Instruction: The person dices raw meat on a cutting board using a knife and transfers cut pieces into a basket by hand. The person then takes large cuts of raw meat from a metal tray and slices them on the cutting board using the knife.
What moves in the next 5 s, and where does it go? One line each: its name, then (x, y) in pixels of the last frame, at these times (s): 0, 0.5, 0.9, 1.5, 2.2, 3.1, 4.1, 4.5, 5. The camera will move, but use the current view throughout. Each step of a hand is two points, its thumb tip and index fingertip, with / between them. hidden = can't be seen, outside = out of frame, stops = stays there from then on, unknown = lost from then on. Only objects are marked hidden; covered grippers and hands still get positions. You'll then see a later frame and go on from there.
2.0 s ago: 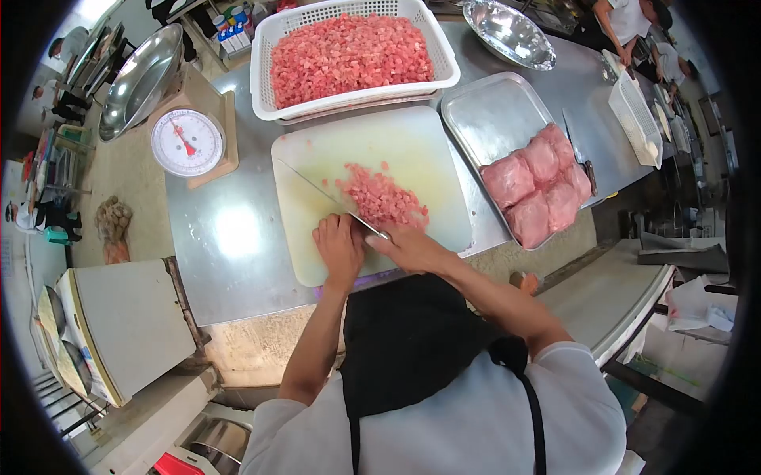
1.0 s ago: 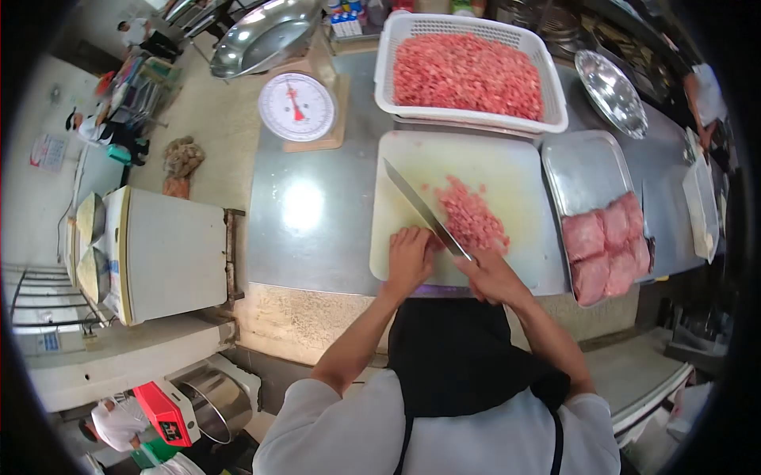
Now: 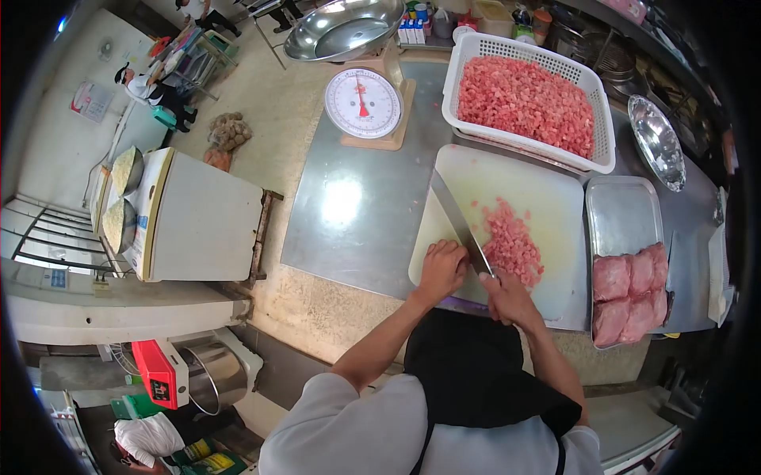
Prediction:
large cleaver with light wooden handle: (464, 228) (459, 240) (465, 256) (552, 295) (560, 266) (549, 172) (569, 261) (561, 263) (513, 241)
small pile of diced raw meat: (511, 245) (511, 245) (511, 245) (513, 255) (520, 245) (535, 70) hidden hidden hidden
left hand: (460, 264)/(464, 259) (452, 267)/(457, 261) (468, 240)/(462, 227) (510, 234)/(510, 205) (543, 275)/(544, 231) (549, 77)/(539, 52) (539, 215)/(536, 191) (509, 249)/(506, 212) (539, 152)/(537, 124)
right hand: (482, 277)/(486, 287) (480, 287)/(482, 302) (496, 317)/(502, 306) (552, 363)/(565, 349) (562, 317)/(554, 316) (567, 259)/(556, 254) (562, 315)/(558, 311) (553, 313)/(548, 310) (528, 324)/(524, 312)

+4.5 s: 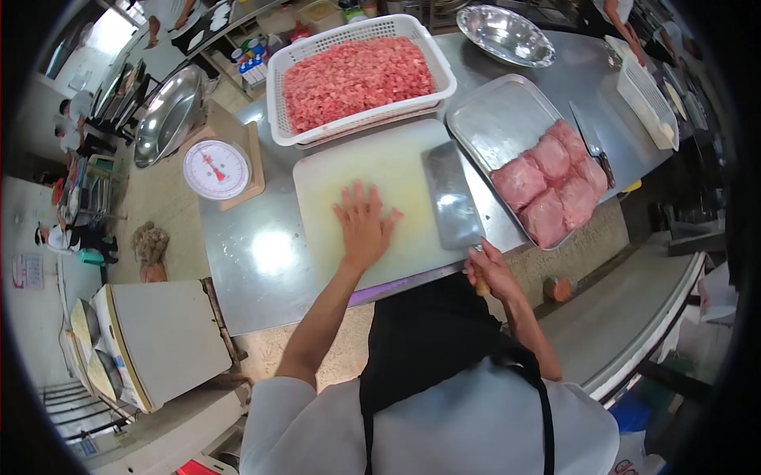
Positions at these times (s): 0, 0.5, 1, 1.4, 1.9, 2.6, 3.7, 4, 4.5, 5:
large cleaver with light wooden handle: (454, 199) (382, 211) (420, 215) (401, 212) stops
broad knife with dark riveted handle: (591, 140) (591, 140) (591, 140) (591, 140) (588, 141) (590, 178) (582, 159) (570, 178) (585, 204) (583, 206)
slab of two joined raw meat cuts: (531, 199) (531, 199) (531, 199) (531, 199) (531, 199) (531, 199) (531, 199) (531, 199) (533, 206) (561, 187)
left hand: (393, 218)/(370, 190) (343, 126)/(332, 103) (427, 114)/(424, 107) (508, 201)/(504, 190) (532, 163)/(527, 150) (523, 174)/(519, 167) (570, 143)/(562, 153) (568, 146)/(564, 148) (517, 168)/(498, 170) (557, 186)/(536, 161)
right hand: (469, 249)/(463, 249) (430, 277)/(424, 268) (459, 270)/(456, 247) (580, 186)/(583, 172) (604, 175)/(609, 169) (623, 214)/(623, 197) (607, 161)/(598, 146) (606, 181)/(596, 177) (611, 243)/(610, 230) (594, 256)/(596, 242)

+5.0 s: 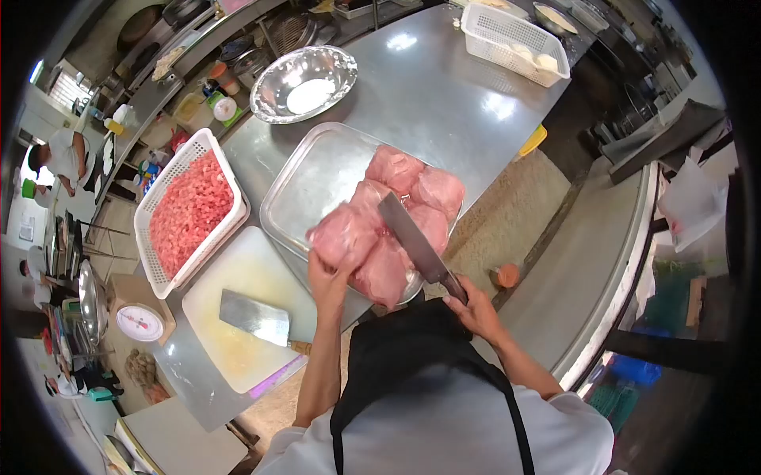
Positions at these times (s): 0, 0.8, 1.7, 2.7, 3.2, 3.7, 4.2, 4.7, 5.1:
large cleaver with light wooden handle: (258, 318) (258, 318) (258, 318) (258, 318) (261, 313) (281, 305) (290, 300) (291, 292) (278, 313)
broad knife with dark riveted handle: (419, 245) (412, 223) (363, 217) (342, 234) (332, 237) stops
slab of two joined raw meat cuts: (361, 253) (354, 261) (333, 275) (267, 314) (227, 360) (227, 349) (230, 348) (238, 349) (239, 348)
left hand: (355, 255)/(330, 234) (338, 259)/(342, 243) (312, 272)/(328, 257) (251, 323)/(262, 308) (215, 360)/(217, 345) (218, 348)/(207, 335) (245, 340)/(212, 313) (257, 343)/(224, 312) (241, 335)/(224, 316)
right hand: (446, 298)/(450, 278) (447, 276)/(448, 254) (404, 283)/(406, 261) (377, 277)/(363, 253) (300, 349)/(288, 330) (306, 348)/(300, 324) (313, 344)/(314, 328) (314, 329)/(325, 326) (295, 352)/(308, 343)

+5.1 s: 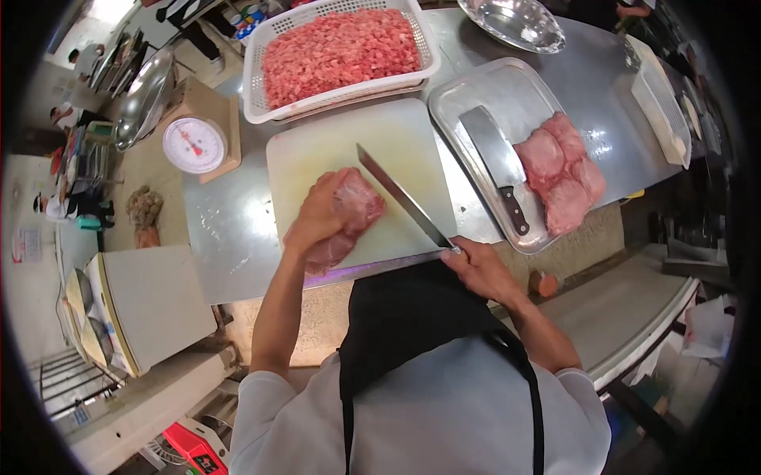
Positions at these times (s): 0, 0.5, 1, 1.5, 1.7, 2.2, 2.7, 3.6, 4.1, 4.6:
large cleaver with light wooden handle: (408, 202) (413, 219) (389, 209) (386, 203) (377, 200) (385, 217) (383, 211) (366, 196) (370, 197) (369, 189)
slab of two joined raw meat cuts: (337, 220) (319, 223) (319, 223) (319, 223) (319, 223) (319, 223) (319, 223) (319, 223) (325, 216) (345, 214)
left hand: (355, 206)/(342, 174) (384, 145)/(370, 155) (349, 155)/(341, 158) (341, 155)/(335, 155) (344, 146)/(344, 142) (341, 131)/(340, 131) (338, 154)/(331, 156) (351, 170)/(353, 162) (282, 212)/(288, 214) (357, 171)/(355, 155)
right hand: (443, 253)/(447, 250) (417, 259)/(431, 254) (386, 241)/(402, 237) (384, 234)/(393, 221) (391, 236)/(399, 221) (397, 264)/(405, 249) (367, 242)/(382, 232) (372, 235)/(386, 226) (394, 237)/(407, 227) (392, 228)/(405, 212)

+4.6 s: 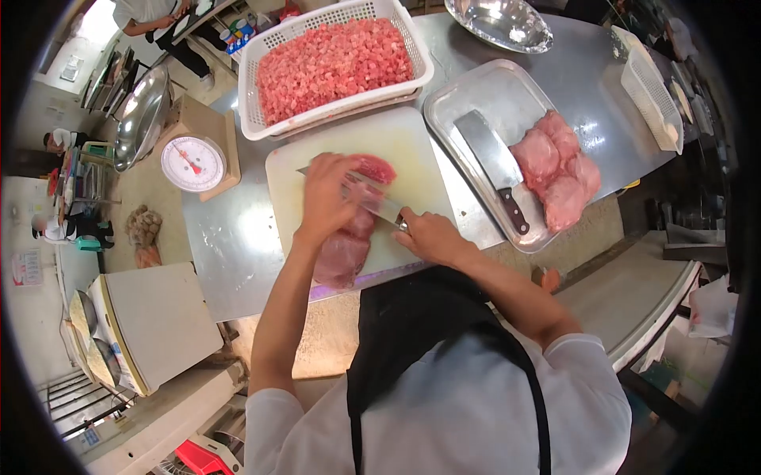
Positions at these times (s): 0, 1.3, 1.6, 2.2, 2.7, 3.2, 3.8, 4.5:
large cleaver with light wooden handle: (369, 198) (424, 229) (395, 213) (364, 207) (355, 206) (401, 219) (362, 214) (353, 210)
left hand: (359, 183)/(355, 167) (365, 185)/(364, 179) (331, 120)/(339, 112) (341, 166)/(337, 174) (329, 173)/(326, 174) (304, 154)/(303, 153) (339, 168)/(334, 174) (322, 166)/(316, 170)
right hand: (395, 236)/(407, 220) (476, 274)/(479, 253) (440, 267)/(444, 250) (404, 238)/(419, 231) (391, 240)/(399, 226) (456, 262)/(460, 248) (396, 243)/(410, 234) (390, 236)/(398, 225)

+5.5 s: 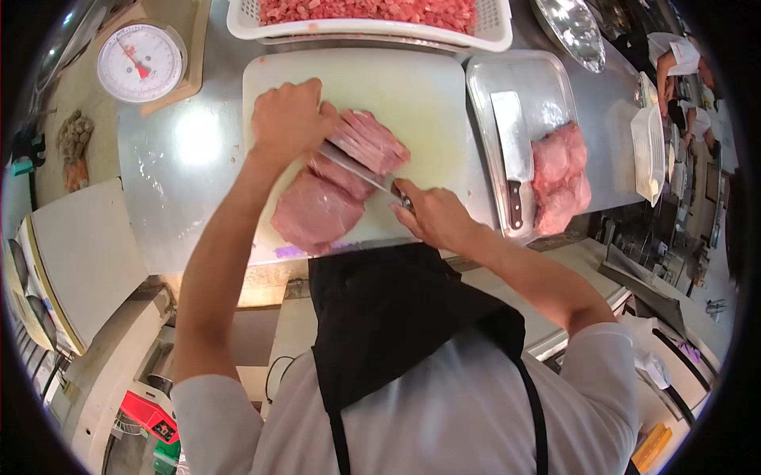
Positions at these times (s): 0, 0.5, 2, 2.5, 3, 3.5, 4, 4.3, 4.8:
large cleaver with light wooden handle: (347, 163) (389, 199) (339, 173) (360, 185) (361, 186) (393, 211) (380, 213) (348, 190) (349, 190)
left hand: (320, 107)/(310, 108) (361, 125)/(343, 127) (312, 106)/(298, 110) (336, 118)/(319, 120) (336, 157)/(341, 149) (380, 122)/(357, 124) (345, 131)/(334, 142) (311, 120)/(304, 125) (308, 110)/(296, 115)
right hand: (396, 208)/(399, 190) (439, 256)/(443, 239) (384, 217)/(389, 198) (409, 238)/(412, 219) (400, 229)/(406, 212) (439, 275)/(441, 254) (422, 272)/(431, 250) (386, 249)/(399, 230) (393, 239)/(399, 219)

